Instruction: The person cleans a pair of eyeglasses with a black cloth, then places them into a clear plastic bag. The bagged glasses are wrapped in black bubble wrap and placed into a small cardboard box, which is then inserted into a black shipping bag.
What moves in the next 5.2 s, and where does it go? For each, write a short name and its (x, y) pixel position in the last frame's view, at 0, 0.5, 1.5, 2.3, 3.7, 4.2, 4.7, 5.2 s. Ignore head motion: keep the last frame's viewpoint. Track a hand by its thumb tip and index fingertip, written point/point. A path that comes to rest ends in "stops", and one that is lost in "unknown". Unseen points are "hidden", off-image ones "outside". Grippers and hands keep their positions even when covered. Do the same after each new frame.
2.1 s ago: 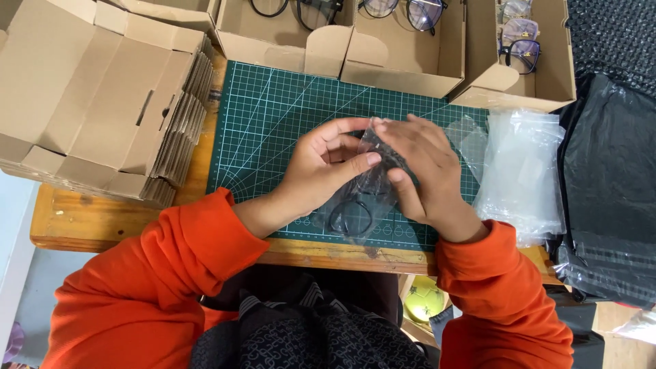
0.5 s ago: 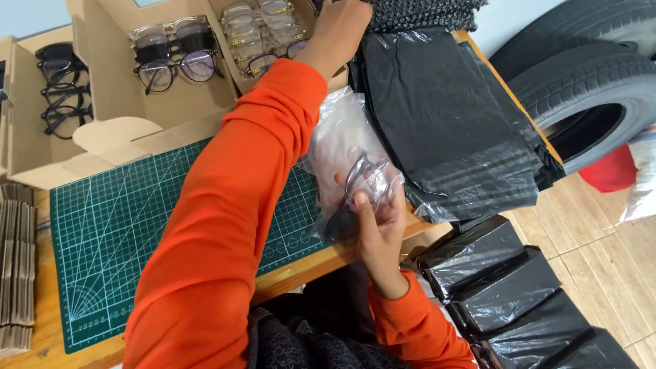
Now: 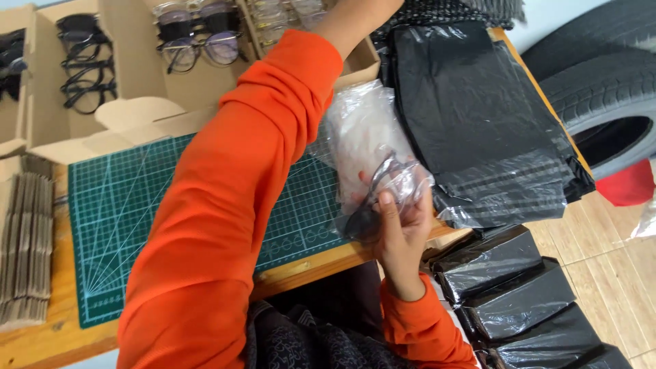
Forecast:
eyeglasses in clear plastic bag: (381, 197) (343, 214) (184, 238) (210, 240) hidden hidden hidden hidden
black bubble wrap sheet: hidden hidden (180, 179) (198, 182) (171, 187) (173, 190) (164, 178) (172, 182)
right hand: (389, 193)/(422, 165) (344, 217)/(370, 174) (177, 243)/(159, 224) (237, 272)/(215, 227) (178, 193)/(190, 207) (179, 188)/(162, 152) (190, 253)/(179, 226) (203, 209)/(209, 194)

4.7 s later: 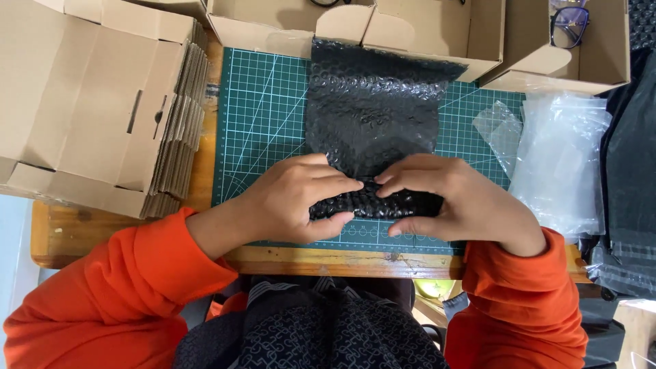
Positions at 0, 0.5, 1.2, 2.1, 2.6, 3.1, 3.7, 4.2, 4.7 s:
black bubble wrap sheet: (374, 133) (372, 138) (376, 132) (360, 153) (355, 154) (356, 165) (362, 152) (363, 163) (468, 128)
black cleaning cloth: hidden hidden (360, 209) (360, 209) (360, 209) (360, 209) (360, 209) (375, 213) (491, 223)
left hand: (350, 215)/(362, 185) (338, 166)/(337, 131) (346, 200)/(364, 159) (342, 170)/(339, 141) (353, 217)/(353, 147) (349, 188)/(348, 145) (351, 192)/(362, 185) (364, 199)/(364, 198) (462, 233)/(474, 245)
right hand: (391, 235)/(377, 197) (395, 183)/(393, 162) (375, 211)/(371, 168) (376, 166)/(382, 147) (358, 195)/(362, 160) (373, 176)/(370, 158) (382, 143)/(387, 127) (380, 162)/(391, 130) (485, 122)/(505, 99)

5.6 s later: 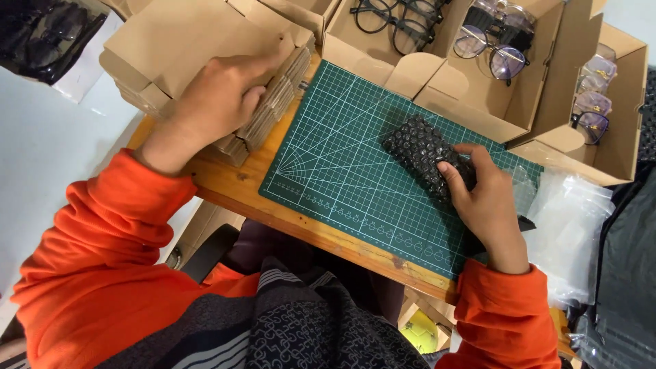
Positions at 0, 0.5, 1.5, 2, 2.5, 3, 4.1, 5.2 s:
black bubble wrap sheet: (426, 156) (442, 156) (508, 153) stops
small cardboard box: (205, 59) (285, 55) (382, 150) (389, 150) (391, 147) (380, 166) (374, 167) (387, 152)
left hand: (261, 88)/(284, 45) (305, 114)/(322, 111) (359, 204)/(386, 175) (330, 185)/(358, 148) (324, 187)/(352, 140) (340, 160)/(350, 157) (327, 183)/(368, 183) (348, 188)/(340, 181)
right hand: (442, 168)/(455, 152) (459, 168)/(472, 156) (424, 238)/(415, 196) (447, 208)/(434, 199) (440, 216)/(449, 199) (442, 211)/(454, 185) (413, 245)/(417, 202) (416, 207)/(426, 204)

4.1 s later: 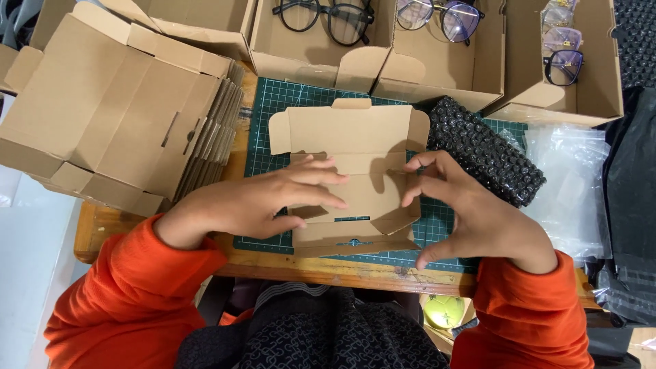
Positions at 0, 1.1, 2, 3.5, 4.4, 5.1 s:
black bubble wrap sheet: (485, 152) (485, 152) (478, 131) (361, 188) (379, 187) (378, 191)
small cardboard box: (351, 176) (359, 155) (378, 168) (377, 164) (381, 165) (384, 168)
left hand: (303, 220)/(346, 210) (326, 217)/(317, 212) (327, 221)/(317, 213) (340, 215)/(348, 179) (343, 193)/(340, 178) (335, 183)/(334, 144)
right hand: (412, 262)/(404, 213) (405, 214)/(414, 208) (490, 154)/(516, 113) (394, 192)/(393, 185) (426, 208)/(445, 164) (424, 208)/(454, 169)

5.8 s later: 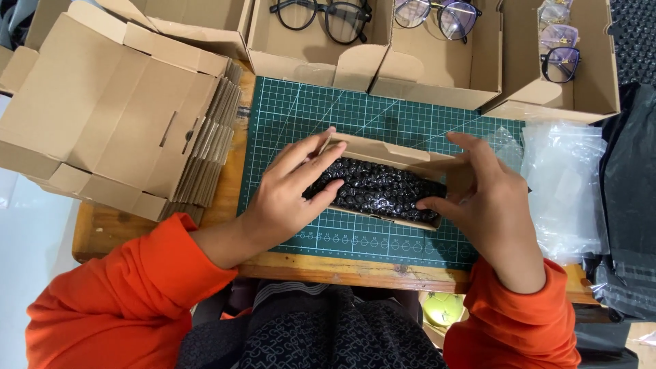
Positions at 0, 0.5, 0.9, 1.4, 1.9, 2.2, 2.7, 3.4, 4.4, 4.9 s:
black bubble wrap sheet: (380, 190) (380, 191) (380, 197) (384, 207) (339, 203) (338, 201) hidden hidden hidden hidden
small cardboard box: (383, 180) (383, 185) (386, 187) (386, 190) (371, 189) (366, 188) (361, 193) (413, 264) (613, 342) (602, 333)
black shipping bag: (628, 200) (628, 200) (628, 200) (628, 200) (628, 200) (628, 200) (628, 200) (628, 200) (638, 200) outside
left hand: (341, 179)/(341, 147) (338, 176)/(345, 153) (341, 175)/(341, 169) (354, 198)/(327, 186) (365, 222)/(322, 194) (366, 222)/(319, 195) (354, 222)/(369, 163) (386, 249)/(415, 293) (591, 210)/(617, 226) outside
right hand: (421, 206)/(453, 142) (421, 206)/(450, 154) (425, 204)/(441, 177) (449, 229)/(431, 182) (380, 226)/(376, 185) (376, 218)/(374, 199) (374, 226)/(366, 210) (424, 311)/(429, 259) (598, 367)/(592, 333) (583, 362)/(577, 327)

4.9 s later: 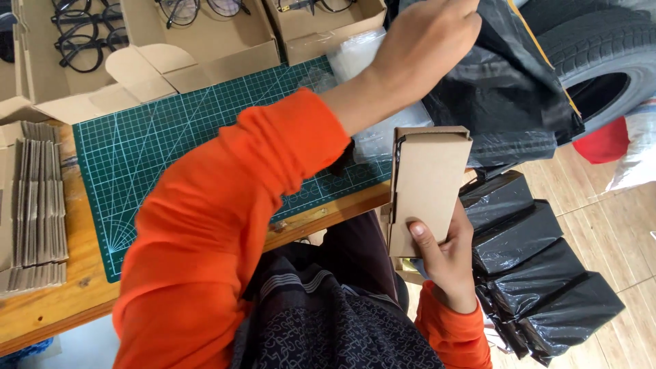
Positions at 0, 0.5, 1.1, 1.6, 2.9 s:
small cardboard box: (427, 192) (376, 222) (334, 250) (301, 222) hidden
black shipping bag: (482, 82) (246, 123) (271, 140) (246, 142) (223, 173)
left hand: (444, 21)/(445, 49) (258, 195)/(264, 188) (240, 232)/(268, 203) (275, 236)/(282, 197) (255, 221)/(229, 167)
right hand: (417, 222)/(418, 198) (386, 257)/(393, 202) (348, 258)/(333, 215) (286, 192)/(281, 180) (260, 182)/(238, 168)

